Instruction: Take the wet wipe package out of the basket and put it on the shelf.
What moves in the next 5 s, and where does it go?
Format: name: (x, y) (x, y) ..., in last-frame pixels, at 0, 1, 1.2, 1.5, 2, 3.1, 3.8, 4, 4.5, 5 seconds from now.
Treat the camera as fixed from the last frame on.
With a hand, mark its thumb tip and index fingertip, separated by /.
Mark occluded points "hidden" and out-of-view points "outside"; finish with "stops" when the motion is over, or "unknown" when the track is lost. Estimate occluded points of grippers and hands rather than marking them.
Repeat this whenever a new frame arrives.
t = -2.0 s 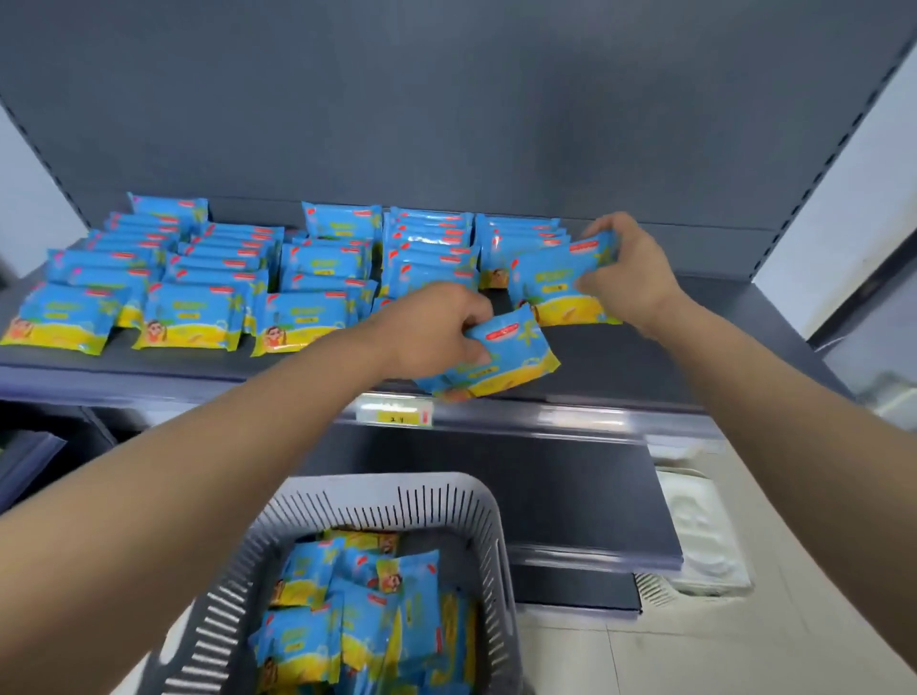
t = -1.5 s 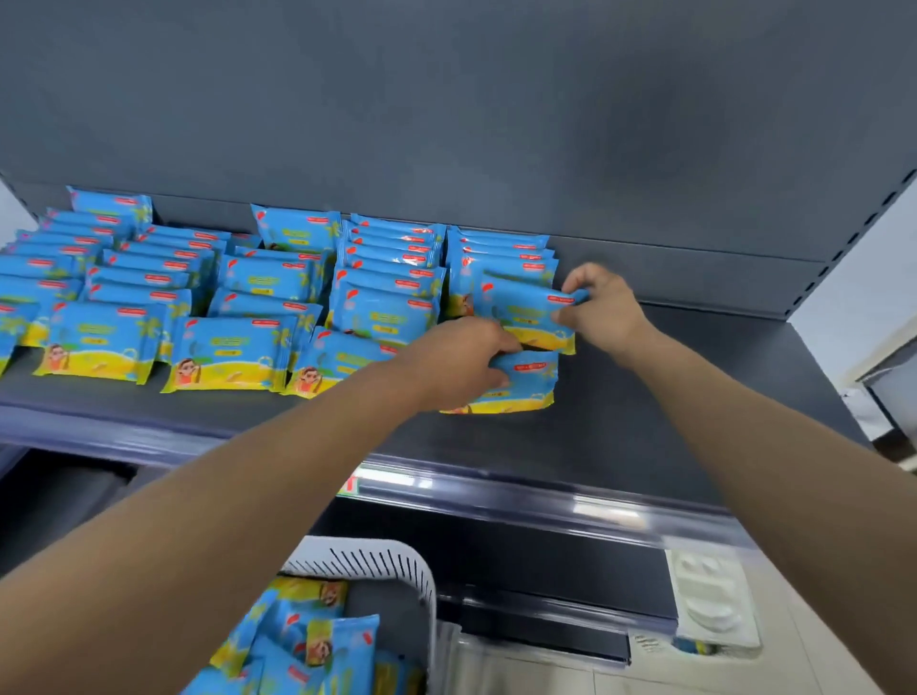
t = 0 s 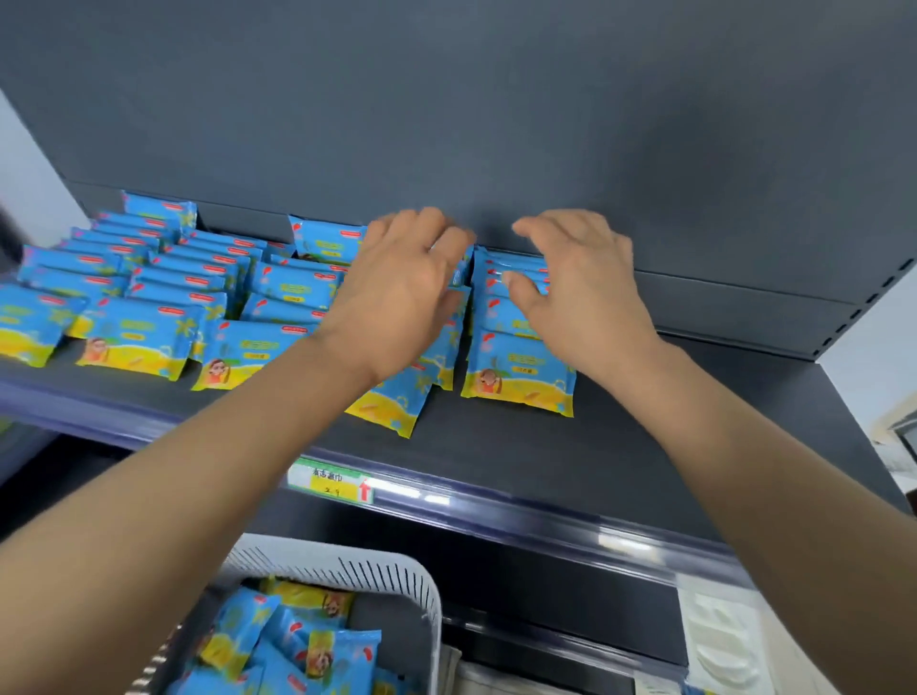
blue and yellow wet wipe pack: (344, 662) (344, 662) (344, 662) (344, 662) (347, 680) (473, 431) (520, 378) (515, 353) stops
blue and yellow wet wipe pack: (236, 631) (236, 631) (236, 631) (236, 631) (254, 623) (343, 514) (445, 418) (462, 402) (503, 393) (493, 399)
left hand: (450, 289)/(462, 232) (171, 624)/(195, 558) (186, 675)/(208, 614) (211, 655)/(229, 612) (235, 642)/(260, 576) (319, 507)/(337, 489) (436, 408)/(444, 384) (451, 390)/(461, 370) (505, 376)/(512, 346) (438, 326)/(451, 279)
right hand: (512, 269)/(515, 223) (240, 607)/(258, 559) (305, 672)/(332, 635) outside/(361, 676) outside/(362, 672) (485, 428)/(463, 369) (525, 376)/(527, 350) (524, 355)/(530, 340) (562, 325)/(556, 307) (502, 317)/(502, 274)

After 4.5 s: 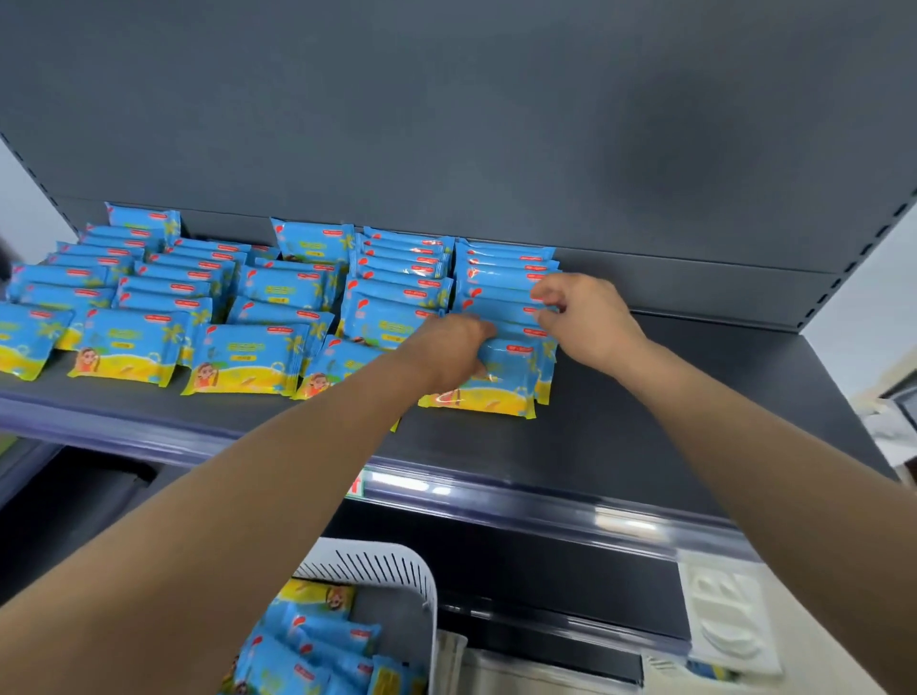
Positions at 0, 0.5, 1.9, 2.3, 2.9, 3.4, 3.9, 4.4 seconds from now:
blue and yellow wet wipe pack: hidden hidden outside (277, 684) (235, 621) (420, 365) (660, 301) (626, 290)
blue and yellow wet wipe pack: outside outside outside outside outside (305, 551) (639, 384) (652, 351)
left hand: (487, 363)/(493, 333) (412, 316)/(422, 270) (207, 666)/(226, 616) outside/(225, 656) (170, 690)/(206, 650) (297, 493)/(281, 479) (591, 375)/(593, 357) (624, 339)/(621, 321)
right hand: (540, 309)/(533, 292) (473, 304)/(472, 261) (278, 692)/(301, 659) (289, 691)/(312, 633) (293, 612)/(285, 594) (486, 383)/(495, 347) (683, 309)/(692, 287) (653, 288)/(647, 276)

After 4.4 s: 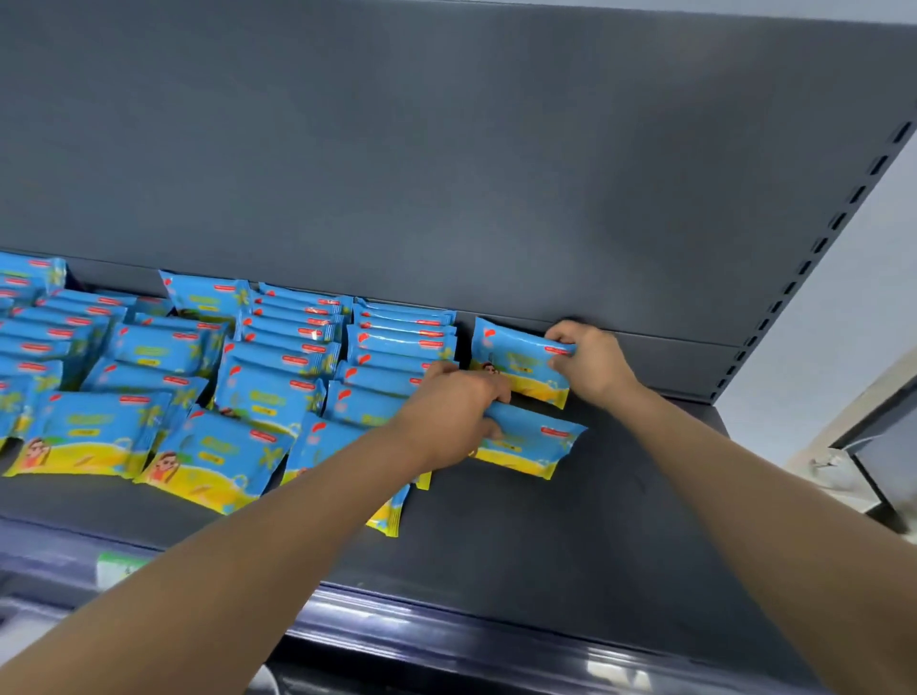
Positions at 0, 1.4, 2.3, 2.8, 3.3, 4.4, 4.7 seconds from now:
blue and yellow wet wipe pack: (521, 361) hidden hidden hidden hidden (502, 355) (502, 355)
blue and yellow wet wipe pack: (527, 438) (496, 395) stops
blue and yellow wet wipe pack: hidden hidden outside outside outside (161, 621) (312, 480)
blue and yellow wet wipe pack: hidden hidden hidden outside outside outside (36, 691)
left hand: (503, 421)/(503, 400) (237, 341)/(237, 293) outside outside outside outside (41, 627)/(30, 605)
right hand: (553, 358)/(548, 344) (328, 309)/(332, 253) outside outside outside (130, 598)/(135, 557) (282, 444)/(274, 430)

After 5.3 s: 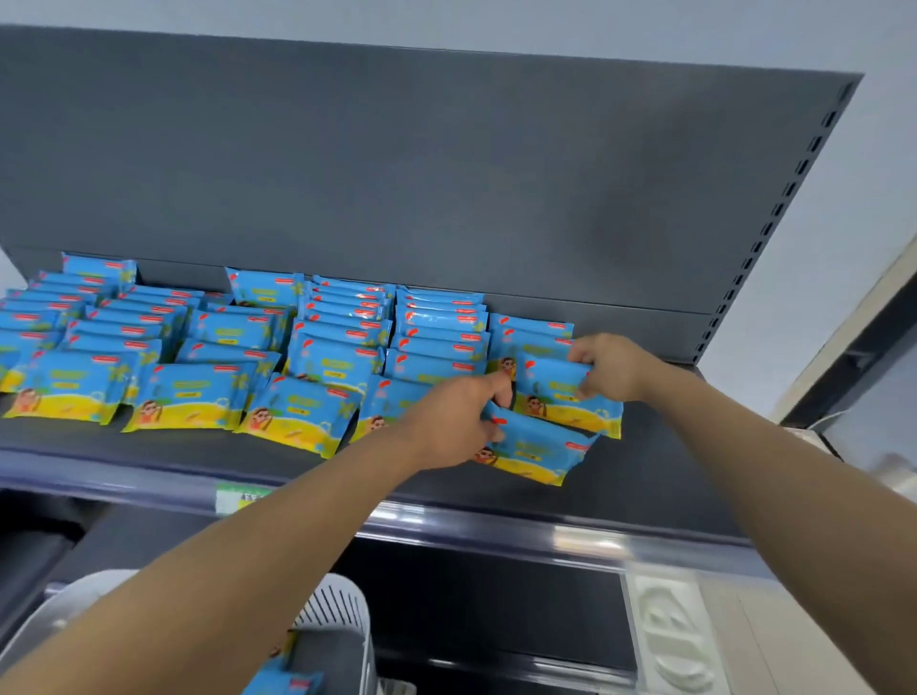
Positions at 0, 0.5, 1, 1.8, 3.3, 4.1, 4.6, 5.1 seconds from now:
blue and yellow wet wipe pack: (567, 396) (541, 364) stops
blue and yellow wet wipe pack: (530, 446) (538, 423) (535, 396) (538, 402) stops
blue and yellow wet wipe pack: hidden hidden hidden hidden outside (244, 654) (154, 583) (438, 412)
blue and yellow wet wipe pack: outside outside outside outside outside (241, 684) (136, 675) (293, 480)
left hand: (499, 427)/(503, 407) (508, 394)/(517, 379) (518, 374)/(514, 355) (367, 296)/(352, 245) outside/(144, 670) (236, 684)/(185, 674) (138, 661)/(124, 655) (323, 417)/(307, 425)
right hand: (579, 397)/(576, 373) (551, 361)/(552, 344) (569, 329)/(554, 320) (429, 266)/(427, 223) outside (285, 628)/(274, 603) (197, 551)/(199, 527) (436, 384)/(435, 335)

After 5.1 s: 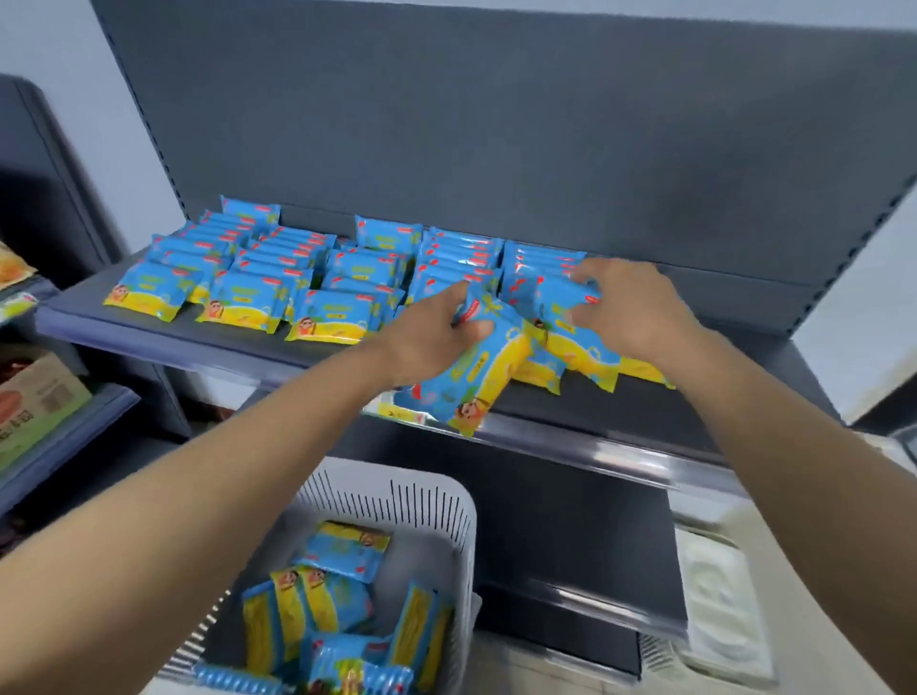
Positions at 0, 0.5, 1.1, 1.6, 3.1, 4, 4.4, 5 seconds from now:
blue and yellow wet wipe pack: (576, 330) (673, 369) (652, 336) (676, 342) hidden hidden hidden hidden
blue and yellow wet wipe pack: (466, 365) (589, 379) (609, 373) (628, 365) hidden hidden (614, 362) (614, 362)
blue and yellow wet wipe pack: (354, 679) (354, 679) (354, 679) (354, 679) (354, 679) (352, 594) (354, 537) (508, 350)
blue and yellow wet wipe pack: (241, 679) (241, 679) (241, 679) (241, 679) (241, 679) (260, 678) (249, 628) (398, 463)
left hand: (489, 321)/(474, 327) (607, 361)/(599, 348) (636, 354)/(643, 343) (647, 360)/(662, 327) (272, 560)/(272, 531) (236, 673)/(237, 665) (252, 596)/(248, 595) (377, 455)/(394, 433)
right hand: (572, 309)/(570, 270) (681, 368)/(675, 343) (663, 336)/(669, 325) (701, 306)/(685, 290) (334, 544)/(339, 528) (380, 591)/(387, 574) (365, 519)/(368, 515) (507, 309)/(505, 303)

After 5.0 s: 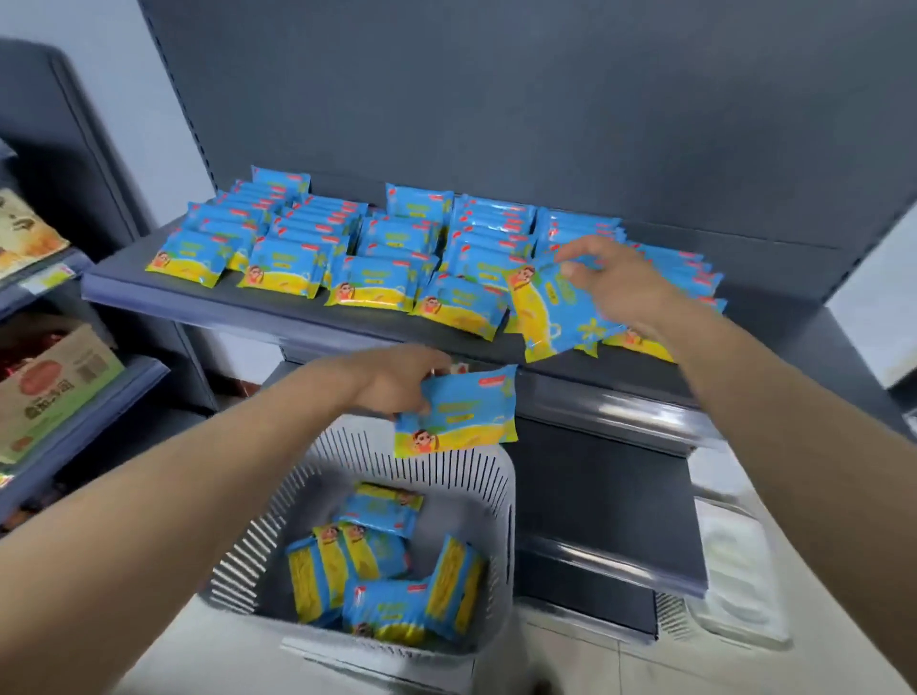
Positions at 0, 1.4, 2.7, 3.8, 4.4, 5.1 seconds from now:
blue and yellow wet wipe pack: (562, 304) (682, 298) hidden hidden hidden hidden
blue and yellow wet wipe pack: (456, 411) (659, 334) (638, 343) stops
blue and yellow wet wipe pack: (454, 586) (454, 586) (454, 586) (454, 586) (443, 568) (423, 494)
blue and yellow wet wipe pack: (387, 609) (387, 609) (387, 609) (387, 609) (387, 609) (382, 581)
left hand: (430, 408)/(445, 387) (640, 320)/(649, 308) (468, 173)/(453, 102) (325, 518)/(322, 496) (366, 558)/(371, 538) (365, 579)/(369, 563)
right hand: (556, 266)/(555, 260) (688, 312)/(705, 293) (495, 148)/(492, 86) (397, 520)/(394, 510) (464, 543)/(462, 542) (432, 491)/(437, 494)

